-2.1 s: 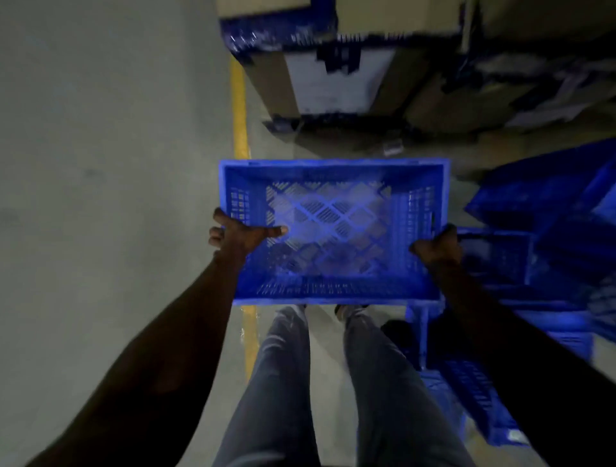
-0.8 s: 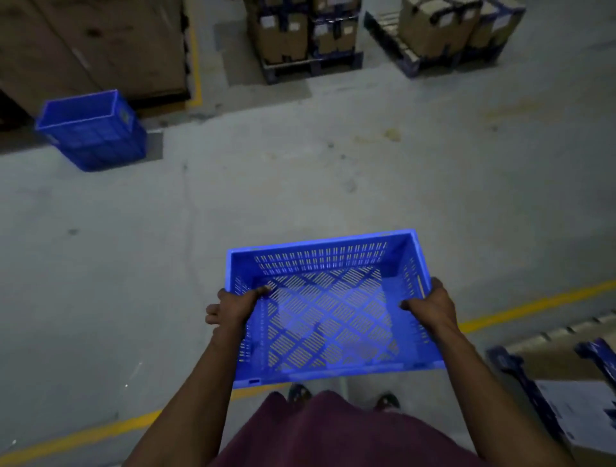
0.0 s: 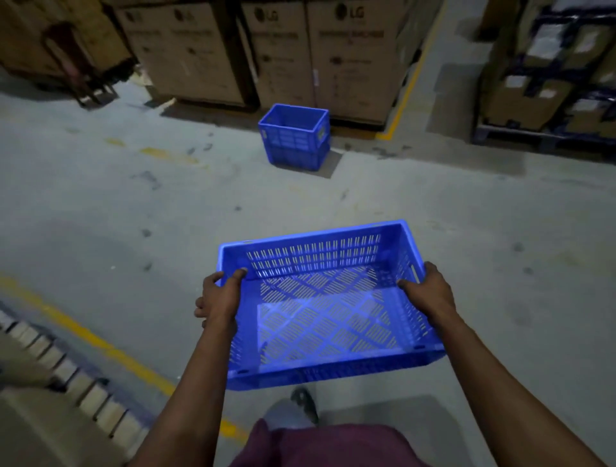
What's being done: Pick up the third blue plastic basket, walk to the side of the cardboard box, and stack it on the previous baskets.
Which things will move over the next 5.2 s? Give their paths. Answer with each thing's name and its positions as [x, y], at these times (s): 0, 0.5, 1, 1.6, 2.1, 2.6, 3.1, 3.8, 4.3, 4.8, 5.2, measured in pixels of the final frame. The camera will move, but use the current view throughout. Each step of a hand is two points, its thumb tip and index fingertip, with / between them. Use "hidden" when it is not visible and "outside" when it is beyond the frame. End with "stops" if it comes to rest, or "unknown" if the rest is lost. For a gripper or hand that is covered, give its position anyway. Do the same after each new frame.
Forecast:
blue perforated plastic basket: [327, 306] [269, 208] [249, 156] [232, 111] [238, 84] [273, 74] [288, 85] [288, 89] [283, 93] [287, 92] [288, 94]
left hand: [245, 271]/[225, 275] [206, 189]/[200, 197] [202, 141]/[197, 147] [193, 96]/[191, 105] [210, 71]/[209, 78] [252, 61]/[252, 68] [269, 78]/[270, 81] [269, 93]/[269, 90] [266, 102]/[263, 103] [268, 89]/[266, 93] [275, 108]/[273, 109]
right hand: [396, 280]/[418, 272] [319, 184]/[340, 176] [288, 137]/[304, 134] [263, 95]/[279, 97] [267, 76]/[279, 78] [296, 71]/[306, 74] [305, 91]/[314, 93] [305, 104]/[315, 94] [312, 103]/[317, 91] [300, 107]/[313, 98] [317, 98]/[323, 86]

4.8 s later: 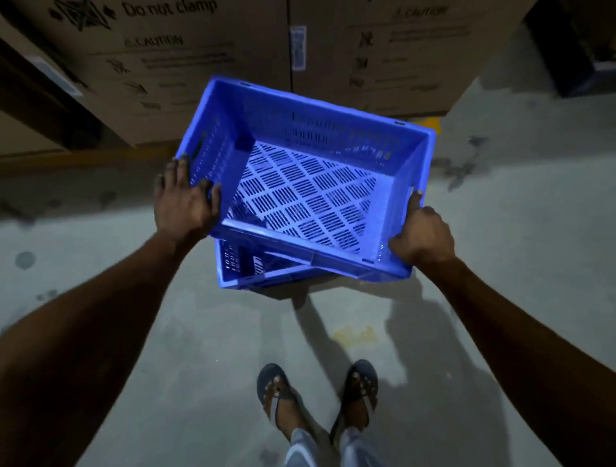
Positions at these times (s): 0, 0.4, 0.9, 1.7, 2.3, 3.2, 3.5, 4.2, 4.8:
blue perforated plastic basket: [306, 183] [315, 194] [314, 183] [299, 184] [278, 187] [271, 184] [276, 175] [294, 173] [277, 157]
left hand: [217, 189]/[205, 192] [318, 286]/[298, 279] [262, 243]/[252, 236] [274, 253]/[258, 244] [260, 264]/[243, 259] [261, 249]/[257, 243] [249, 233]/[247, 239] [204, 228]/[172, 185] [185, 202]/[154, 162]
right hand: [395, 238]/[423, 191] [431, 183]/[432, 130] [399, 231]/[416, 201] [421, 196]/[425, 153] [398, 190]/[397, 155] [389, 168]/[394, 133] [400, 182]/[400, 139] [410, 185]/[419, 142] [391, 168]/[401, 127]

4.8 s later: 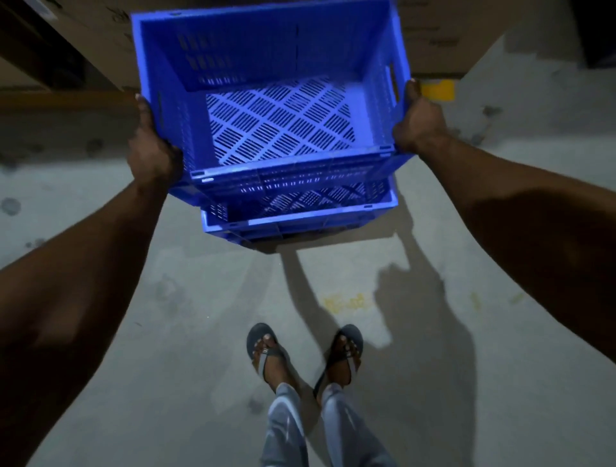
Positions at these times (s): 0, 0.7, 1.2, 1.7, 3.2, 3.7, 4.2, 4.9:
blue perforated plastic basket: [274, 104] [279, 111] [298, 129] [287, 114] [296, 147] [304, 154] [311, 161] [314, 163]
left hand: [172, 149]/[137, 101] [166, 146]/[132, 96] [253, 178]/[225, 135] [247, 184]/[225, 185] [270, 229]/[242, 211] [258, 238]/[227, 221] [253, 230]/[216, 205] [273, 287]/[223, 209]
right hand: [399, 126]/[414, 79] [400, 149]/[414, 108] [416, 171]/[440, 119] [365, 165]/[374, 162] [381, 185]/[388, 167] [379, 199]/[385, 187] [373, 223]/[377, 210] [362, 262]/[386, 193]

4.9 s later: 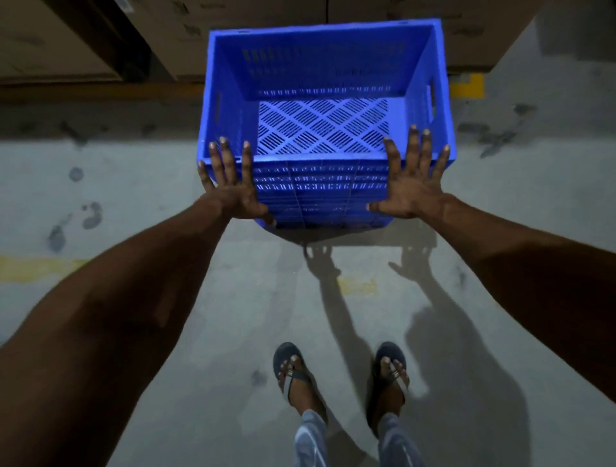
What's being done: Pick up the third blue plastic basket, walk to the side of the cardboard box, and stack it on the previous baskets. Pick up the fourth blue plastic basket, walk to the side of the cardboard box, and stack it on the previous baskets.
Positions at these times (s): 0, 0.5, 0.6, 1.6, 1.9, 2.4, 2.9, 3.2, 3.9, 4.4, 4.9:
left hand: [279, 222]/[241, 145] [272, 227]/[240, 143] [269, 226]/[238, 139] [303, 461]/[287, 403] outside outside unknown
right hand: [365, 207]/[391, 139] [364, 208]/[395, 131] [365, 195]/[407, 121] outside outside outside unknown

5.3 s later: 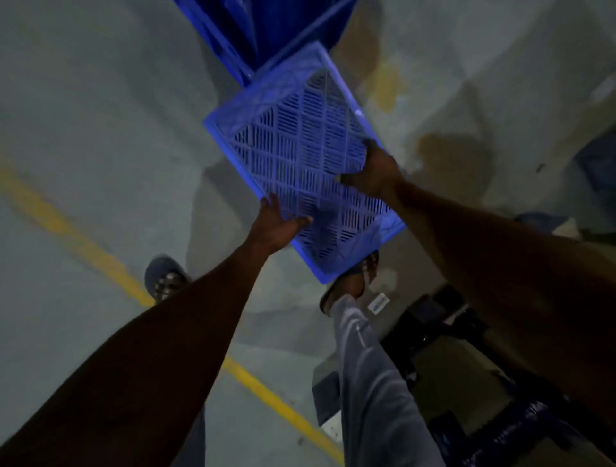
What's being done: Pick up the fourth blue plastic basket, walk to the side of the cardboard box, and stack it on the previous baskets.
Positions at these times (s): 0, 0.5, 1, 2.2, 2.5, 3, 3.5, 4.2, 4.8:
blue perforated plastic basket: [306, 164] [310, 167] [282, 192] [198, 260] [211, 287] [218, 280] [219, 281] [193, 383] outside
left hand: [311, 218]/[271, 195] [315, 235]/[268, 201] [242, 212]/[209, 188] [136, 337]/[148, 316] [101, 310]/[109, 301] [128, 300]/[113, 262] [149, 303]/[103, 256] [21, 406]/outside unknown
right hand: [339, 176]/[363, 143] [351, 168]/[377, 147] [301, 226]/[306, 202] [222, 317]/[235, 272] [199, 363]/[200, 350] [198, 378]/[203, 363] [249, 333]/[295, 330] outside unknown

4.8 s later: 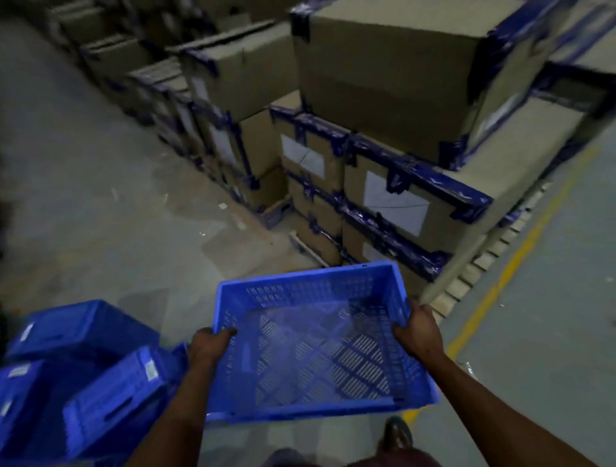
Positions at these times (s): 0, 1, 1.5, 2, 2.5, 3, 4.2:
blue perforated plastic basket: [320, 347] outside outside outside outside outside hidden
left hand: [236, 330]/[223, 346] [435, 394]/[410, 374] outside outside outside outside unknown
right hand: [395, 326]/[407, 301] outside unknown

